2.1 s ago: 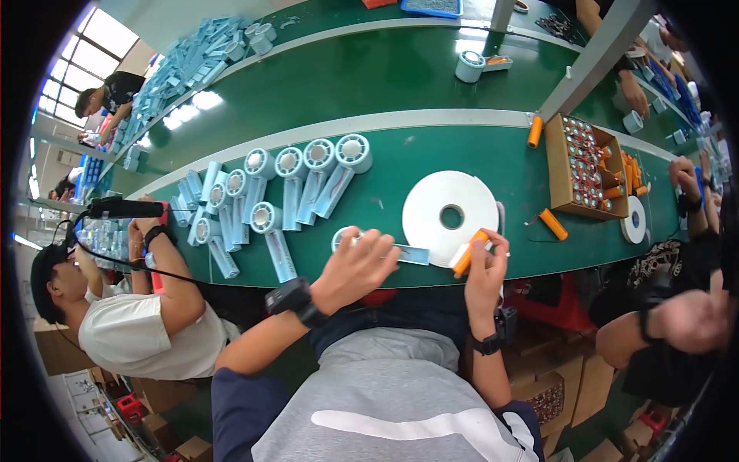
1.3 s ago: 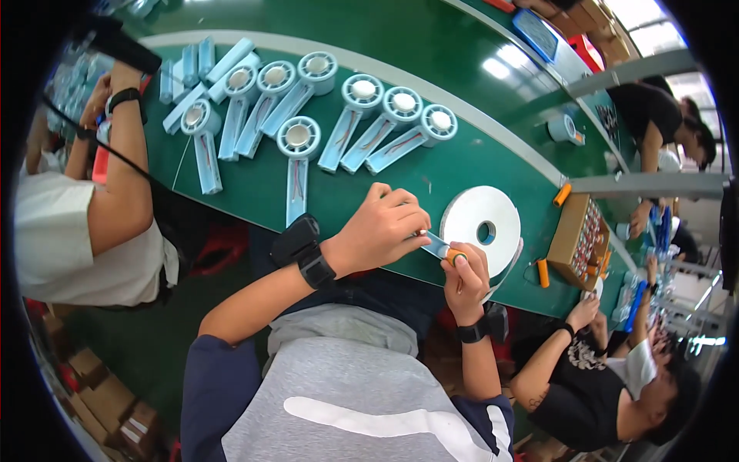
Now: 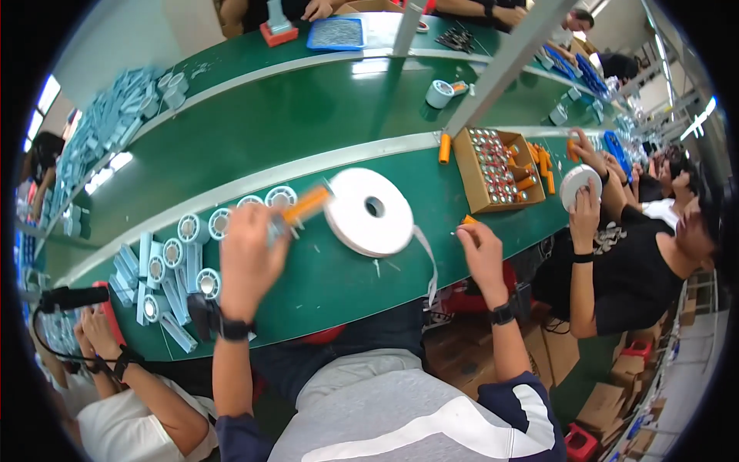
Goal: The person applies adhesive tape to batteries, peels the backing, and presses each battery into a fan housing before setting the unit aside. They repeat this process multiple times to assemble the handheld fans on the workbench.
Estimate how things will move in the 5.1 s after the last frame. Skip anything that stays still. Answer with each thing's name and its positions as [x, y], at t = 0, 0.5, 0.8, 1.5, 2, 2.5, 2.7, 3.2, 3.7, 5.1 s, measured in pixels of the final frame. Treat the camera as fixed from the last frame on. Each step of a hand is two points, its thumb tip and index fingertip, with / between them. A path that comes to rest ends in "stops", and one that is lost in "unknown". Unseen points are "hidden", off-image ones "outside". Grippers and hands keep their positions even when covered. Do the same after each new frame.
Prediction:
white adhesive tape roll: [371, 210] [373, 199] [354, 200] [319, 267] [306, 288] [377, 253] stops
light blue fan housing: [289, 217] [295, 137] stops
light blue fan housing: [209, 285] [209, 285] [209, 285] [209, 285] [209, 285] [209, 285] [209, 285] [247, 320] [266, 328] [285, 322]
orange battery: [470, 222] [470, 222] [470, 222] [461, 232] [366, 259] [441, 229] [369, 296] [333, 314] [302, 305] [291, 322]
left hand: [283, 236]/[280, 214] [354, 244]/[365, 198] [352, 252]/[362, 201] [350, 311]/[329, 263] [350, 329]/[343, 293] [314, 321]/[314, 303] [228, 319]/[228, 308] [245, 325]/[241, 324] [281, 326]/[267, 329] [285, 324]/[277, 314]
right hand: [449, 236]/[452, 233] [390, 249]/[400, 250] [446, 262]/[441, 252] [460, 231]/[452, 216] [369, 219]/[369, 208] [439, 213]/[440, 191] [319, 270]/[306, 255] [256, 278]/[240, 273] [311, 307]/[304, 286] [305, 307]/[304, 300]

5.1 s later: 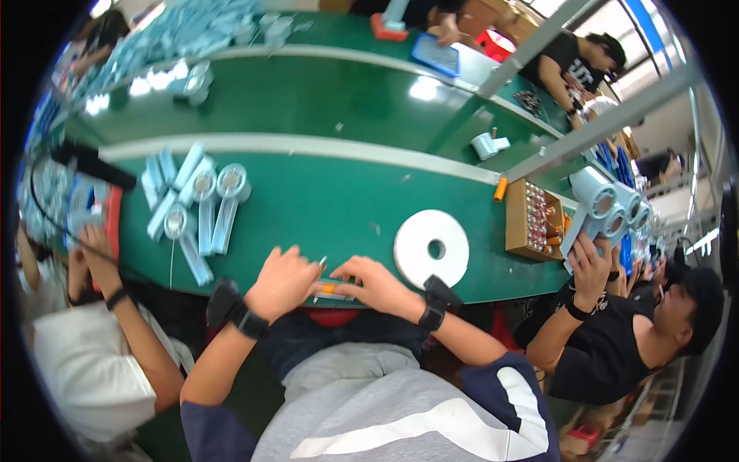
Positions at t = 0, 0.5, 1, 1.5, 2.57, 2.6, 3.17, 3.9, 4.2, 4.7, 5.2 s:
white adhesive tape roll: [432, 249] [432, 249] [425, 249] [367, 255] [406, 235] stops
light blue fan housing: [320, 286] [325, 162] [333, 161] stops
light blue fan housing: [229, 201] [229, 201] [229, 201] [229, 201] [229, 201] [229, 201] [248, 208] [271, 226] [290, 227] [300, 240] [305, 251]
orange battery: [330, 288] [330, 142] [339, 139] stops
orange battery: [501, 188] [490, 184] [487, 243] [439, 257] [424, 266] [425, 268] [422, 277] [413, 289] [355, 237] [337, 232] [322, 259]
left hand: [316, 288]/[312, 276] [332, 149]/[321, 148] [405, 296]/[429, 257] [364, 303]/[366, 271] [274, 255]/[266, 243] [264, 250]/[255, 238] [235, 251]/[242, 231] [285, 236]/[270, 232] [312, 240]/[298, 240] [296, 249]/[286, 234] [305, 251]/[297, 246]
right hand: [348, 278]/[347, 271] [485, 178]/[493, 173] [479, 252]/[482, 234] [434, 248]/[428, 231] [442, 252]/[438, 241] [439, 254]/[435, 243] [423, 267]/[418, 257] [412, 275]/[407, 265] [360, 228]/[355, 215] [348, 225]/[351, 210] [343, 255]/[337, 242]

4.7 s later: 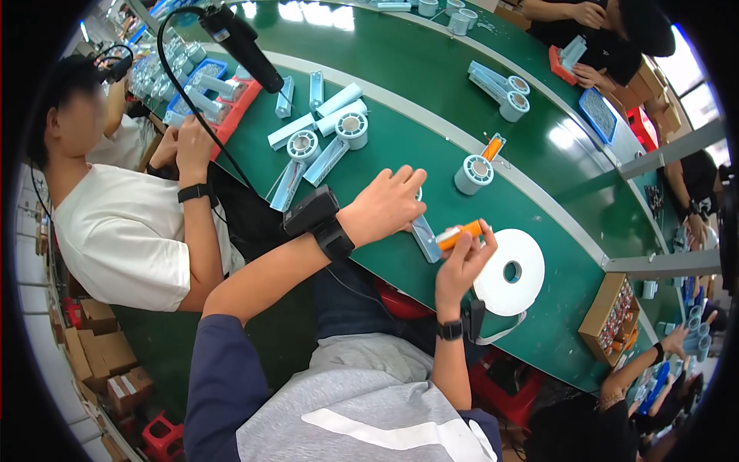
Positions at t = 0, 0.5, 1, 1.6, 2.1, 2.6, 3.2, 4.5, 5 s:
light blue fan housing: [419, 224] [413, 234] [409, 231] [418, 222] [430, 99] [563, 154] stops
orange battery: [461, 236] [431, 251] [432, 244] [434, 236] [456, 99] [577, 166] stops
left hand: [407, 229]/[406, 211] [416, 237]/[412, 228] [431, 234]/[429, 219] [395, 234]/[412, 197] [411, 109]/[391, 83] [593, 312]/[610, 295] [589, 310]/[598, 305] [430, 251]/[434, 253] [434, 252]/[438, 255]
right hand: [469, 234]/[477, 222] [449, 259]/[453, 244] [447, 243]/[431, 229] [442, 248]/[445, 230] [608, 365]/[609, 363] [607, 353]/[609, 353] [611, 301]/[618, 289] [611, 301]/[613, 299] [620, 306]/[621, 303]

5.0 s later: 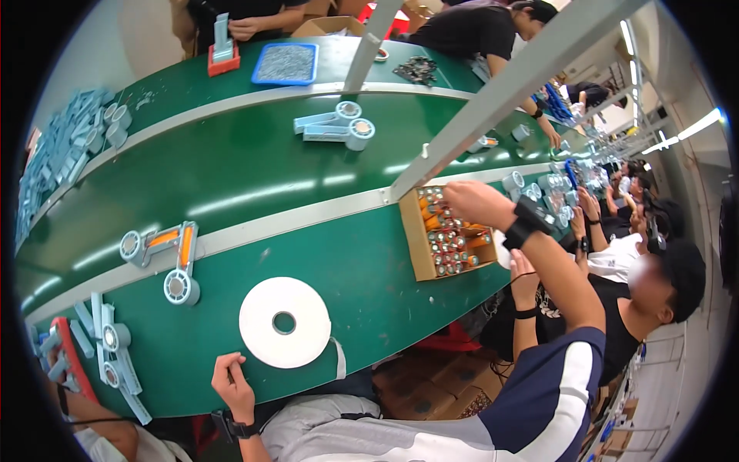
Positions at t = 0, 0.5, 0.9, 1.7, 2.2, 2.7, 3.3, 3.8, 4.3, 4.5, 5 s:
white adhesive tape roll: [284, 322] [284, 322] [284, 322] [284, 322] [284, 322] [284, 322] [276, 331] [239, 349] [265, 330] stops
orange battery: hidden hidden hidden hidden [397, 305] [314, 340] [300, 332] [287, 323] [372, 260] [326, 332] [282, 352]
bunch of orange batteries: [434, 210] [426, 241] [368, 243] [358, 233] stops
left hand: [230, 360]/[235, 357] [229, 359]/[236, 356] [256, 359]/[255, 349] [337, 359]/[323, 366] [272, 388]/[264, 392] [218, 388]/[214, 381] [255, 372]/[267, 341] [281, 391]/[254, 365] [265, 364]/[236, 347] [153, 375]/[135, 373] [143, 348]/[126, 340]
right hand: [447, 200]/[447, 194] [441, 221]/[441, 204] [391, 242]/[395, 216] [371, 242]/[390, 237] [392, 308]/[395, 290] [317, 337]/[305, 316] [378, 323]/[374, 312] [284, 316]/[280, 307] [372, 243]/[370, 224] [330, 316]/[321, 304] [279, 337]/[267, 329]

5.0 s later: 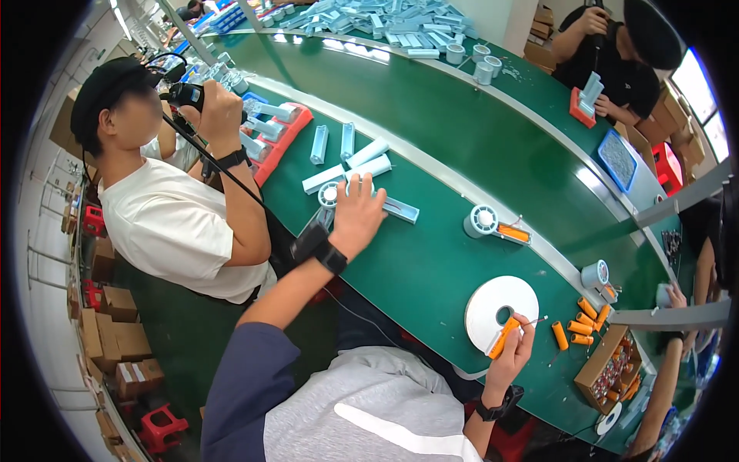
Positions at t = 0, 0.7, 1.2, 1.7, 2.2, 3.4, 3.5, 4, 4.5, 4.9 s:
light blue fan housing: [381, 202] [405, 220] [401, 274] [412, 278] [411, 283] [460, 195] [474, 168] [543, 210] stops
orange battery: [503, 337] [495, 341] [440, 282] [458, 285] [436, 290] [469, 190] [485, 162] [556, 202] stops
orange battery: [560, 335] [560, 335] [560, 335] [560, 335] [560, 335] [560, 335] [560, 335] [552, 348] [531, 315] [549, 327]
left hand: [384, 214]/[382, 194] [389, 225]/[390, 219] [417, 286]/[415, 274] [421, 289]/[417, 284] [430, 282]/[426, 279] [433, 203]/[438, 182] [455, 175]/[458, 155] [484, 365]/[479, 352] [483, 362]/[472, 359] [443, 325]/[461, 317]
right hand: [517, 328]/[513, 316] [507, 328]/[502, 313] [460, 276]/[463, 263] [476, 289]/[486, 278] [461, 296]/[455, 283] [538, 339]/[549, 332] [556, 352]/[568, 346] [549, 348]/[561, 341] [524, 317]/[535, 298] [539, 319]/[547, 306]

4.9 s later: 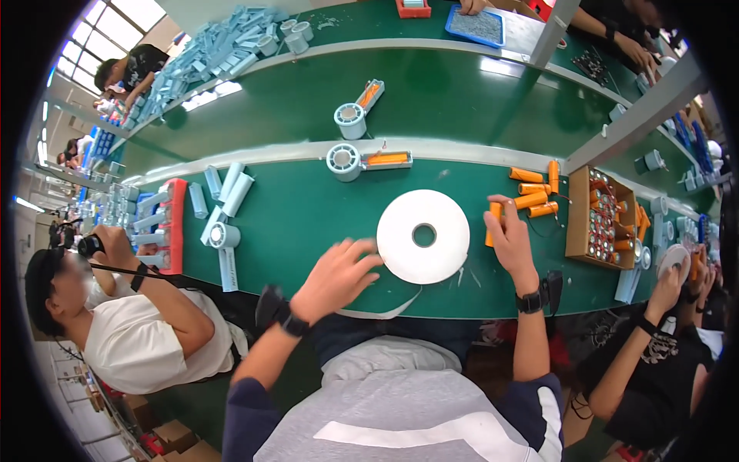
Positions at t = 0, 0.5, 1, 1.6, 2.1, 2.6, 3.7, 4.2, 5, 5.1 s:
white adhesive tape roll: [424, 236] [415, 231] [415, 295] [446, 251] stops
light blue fan housing: [226, 251] [226, 251] [226, 251] [232, 247] [231, 233] [352, 265] [336, 272] [338, 273] [357, 113] [357, 113]
orange battery: [493, 223] [483, 251] [522, 170] [471, 262] [443, 285] [391, 250] hidden hidden [374, 95] [374, 95]
left hand: [376, 285]/[385, 268] [403, 277]/[426, 234] [407, 322]/[419, 294] [270, 266]/[241, 256] [233, 237]/[226, 234] [361, 270]/[350, 267] [357, 274]/[355, 259] [352, 283]/[347, 254] [413, 276]/[438, 234] [405, 301]/[439, 264]
right hand: [479, 221]/[481, 203] [489, 229]/[486, 223] [522, 171]/[531, 154] [483, 245]/[479, 231] [458, 266]/[449, 254] [403, 254]/[402, 235] [380, 272]/[372, 265] [370, 271]/[360, 267] [429, 318]/[443, 326] [426, 322]/[439, 332]

